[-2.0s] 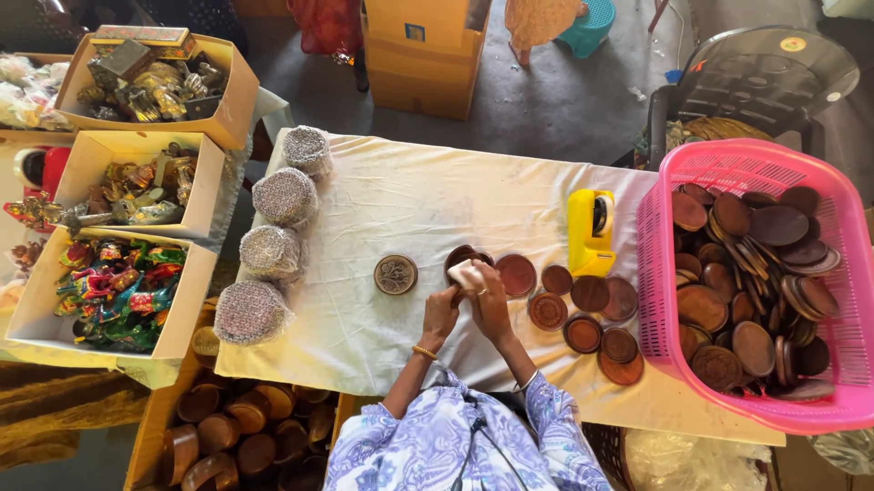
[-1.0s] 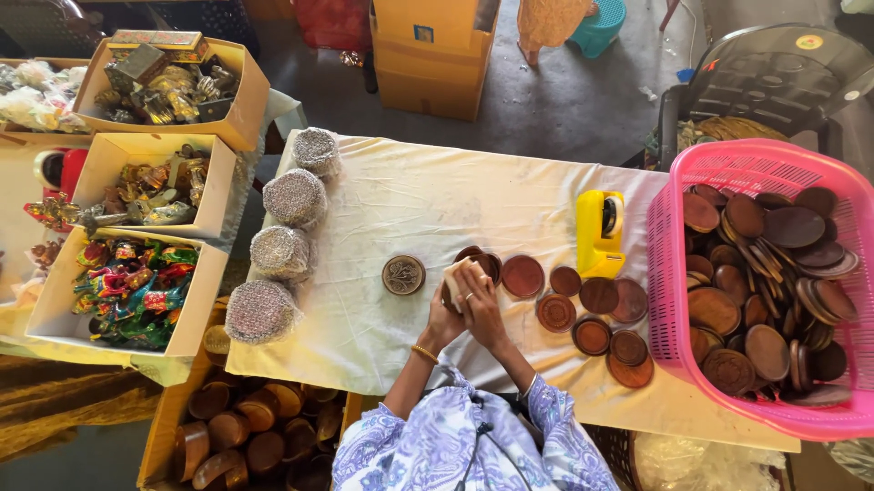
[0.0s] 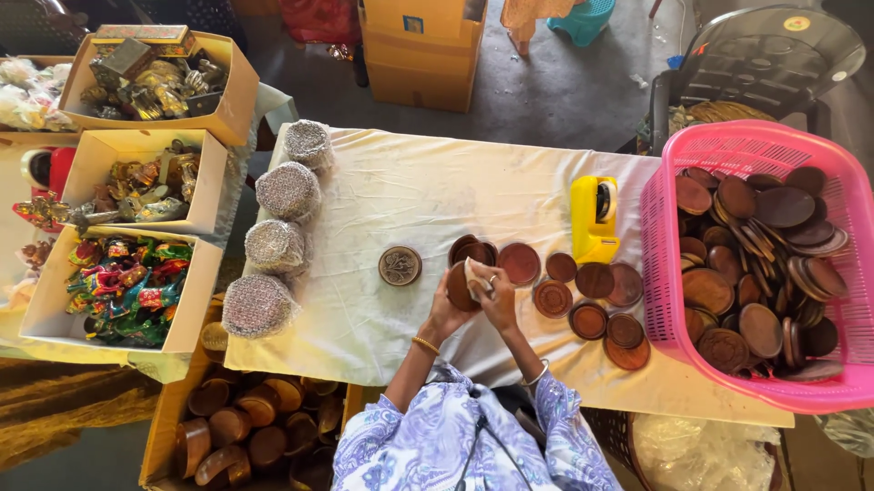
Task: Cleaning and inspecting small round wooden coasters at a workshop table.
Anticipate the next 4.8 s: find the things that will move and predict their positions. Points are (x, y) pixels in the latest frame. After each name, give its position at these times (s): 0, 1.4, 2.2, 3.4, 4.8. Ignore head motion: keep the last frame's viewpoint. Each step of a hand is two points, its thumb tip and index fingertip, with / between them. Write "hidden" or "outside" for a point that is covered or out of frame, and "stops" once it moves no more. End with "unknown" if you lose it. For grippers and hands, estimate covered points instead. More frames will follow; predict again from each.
small white cloth: (478, 274) (465, 284) (456, 284) (469, 262) hidden
left hand: (447, 271)/(477, 269) (428, 263)/(472, 265) (424, 264)/(469, 271) (429, 272)/(470, 262) (437, 272)/(469, 266)
right hand: (472, 281)/(474, 261) (465, 298)/(460, 283) (457, 296)/(450, 284) (460, 288)/(463, 258) (479, 277)/(482, 251)

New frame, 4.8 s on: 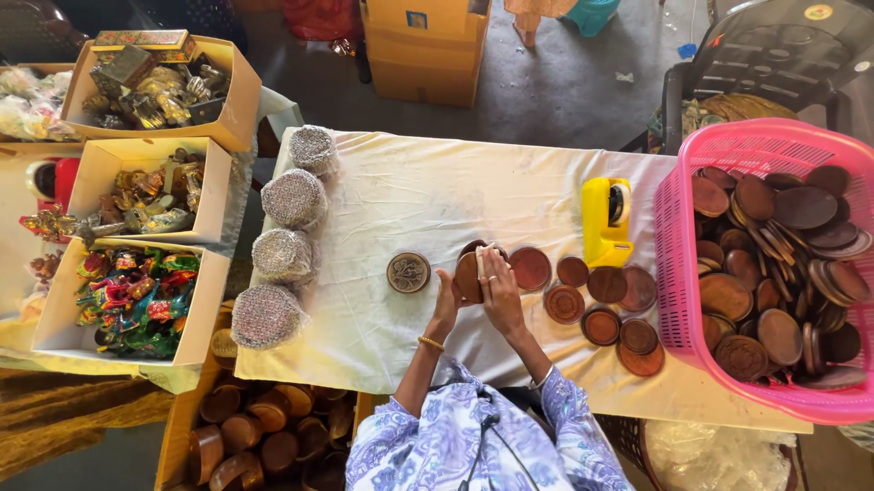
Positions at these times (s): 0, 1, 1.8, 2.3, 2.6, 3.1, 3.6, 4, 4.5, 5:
round brown wooden coaster: (472, 278) (476, 285) (476, 295) (481, 295) (481, 289) (483, 281) (477, 288) (478, 299) (480, 286) (479, 285)
small white cloth: hidden (492, 283) (488, 276) (489, 276) (498, 274) (500, 275) (497, 276) (469, 282) (501, 273) (503, 277)
left hand: (440, 270)/(472, 263) (474, 278)/(472, 272) (479, 278)/(477, 274) (475, 287)/(474, 279) (480, 287)/(479, 278) (480, 285)/(478, 276) (474, 290)/(468, 276) (474, 304)/(476, 301) (478, 294)/(478, 284) (468, 288)/(466, 283)
right hand: (482, 275)/(486, 249) (496, 274)/(489, 271) (490, 276)/(486, 268) (495, 280)/(496, 263) (498, 276)/(499, 260) (501, 273)/(499, 265) (495, 281)/(501, 262) (476, 296)/(466, 276) (494, 272)/(492, 264) (498, 278)/(502, 270)

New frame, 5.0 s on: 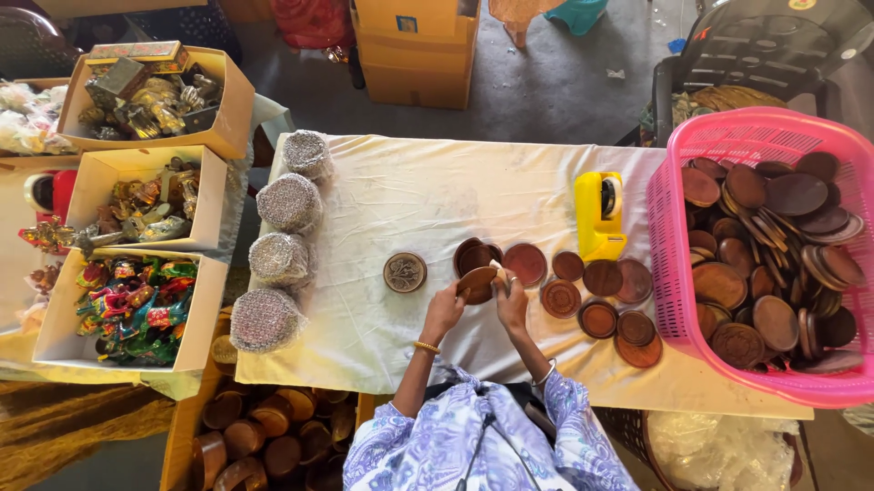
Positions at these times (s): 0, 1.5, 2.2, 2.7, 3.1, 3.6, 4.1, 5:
round brown wooden coaster: (477, 284) (462, 270) (467, 276) (470, 270) (464, 266) (458, 268) (461, 268) (470, 278)
small white cloth: (501, 276) (464, 274) (468, 275) (458, 270) (460, 273) (467, 271) (473, 268) (497, 289)
left hand: (467, 287)/(464, 283) (441, 269)/(455, 273) (451, 271)/(462, 277) (458, 271)/(463, 268) (456, 270)/(459, 269) (454, 271)/(453, 266) (456, 272)/(457, 267) (457, 276)/(439, 268)
right hand: (495, 276)/(500, 269) (461, 293)/(453, 275) (474, 281)/(470, 265) (465, 286)/(458, 272) (465, 287)/(464, 272) (472, 285)/(466, 267) (478, 285)/(471, 263) (484, 281)/(488, 272)

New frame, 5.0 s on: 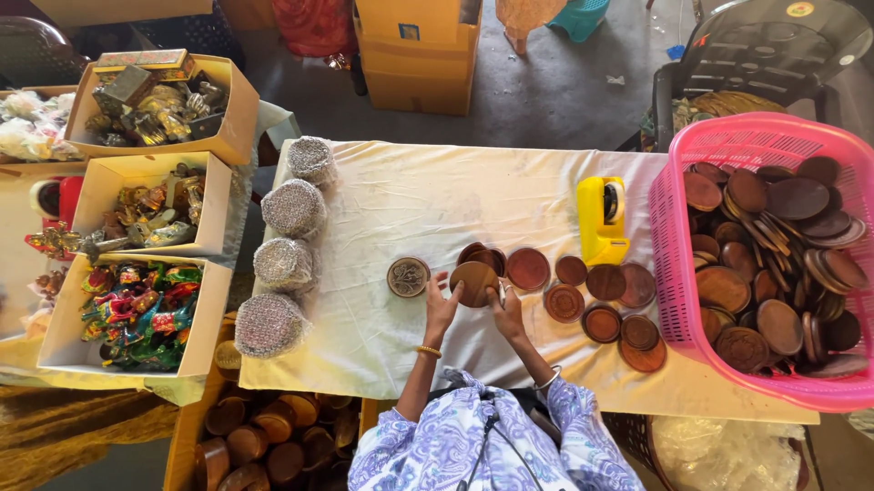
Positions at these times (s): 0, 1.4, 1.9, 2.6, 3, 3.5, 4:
round brown wooden coaster: (472, 284) (466, 275) (467, 273) (470, 306) (487, 291) (474, 285) (479, 284)
small white cloth: (500, 295) (452, 275) (453, 276) (474, 282) (469, 280) (463, 277) (489, 302)
left hand: (460, 282)/(442, 273) (439, 277)/(461, 265) (433, 279)/(465, 266) (470, 286)/(471, 288) (490, 289)/(488, 284) (459, 290)/(484, 294) (482, 288)/(476, 275)
right hand: (487, 286)/(491, 278) (453, 310)/(455, 274) (453, 315)/(452, 281) (479, 283)/(475, 270) (487, 295)/(475, 299) (467, 299)/(455, 280) (500, 285)/(490, 289)

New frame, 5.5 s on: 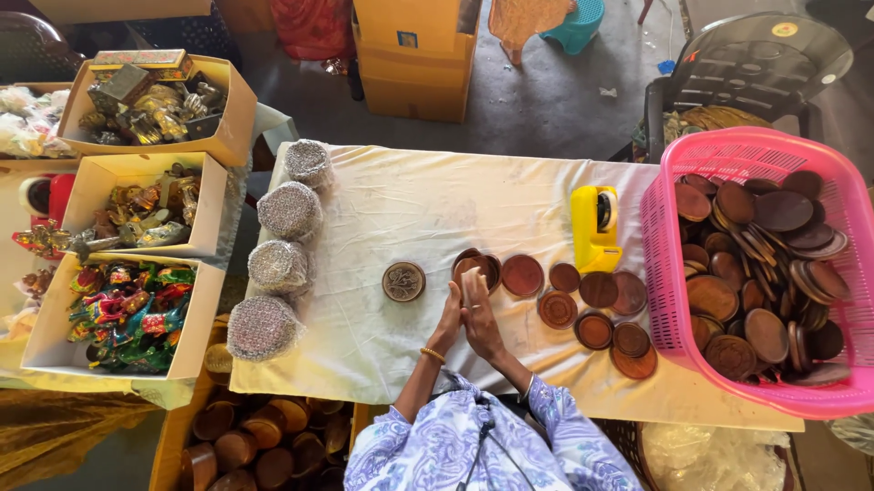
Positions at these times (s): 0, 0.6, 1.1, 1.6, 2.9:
round brown wooden coaster: (467, 281) (461, 280) (465, 291) (470, 315) (472, 276)
small white cloth: (471, 278) (459, 280) (455, 280) (478, 299) (504, 315)
left hand: (451, 282)/(470, 277) (438, 282)/(462, 273) (454, 283)/(463, 296) (466, 298)/(471, 309) (485, 300)/(467, 269)
right hand: (465, 304)/(473, 275) (455, 313)/(454, 283) (448, 312)/(450, 280) (473, 292)/(473, 284) (500, 300)/(498, 305)

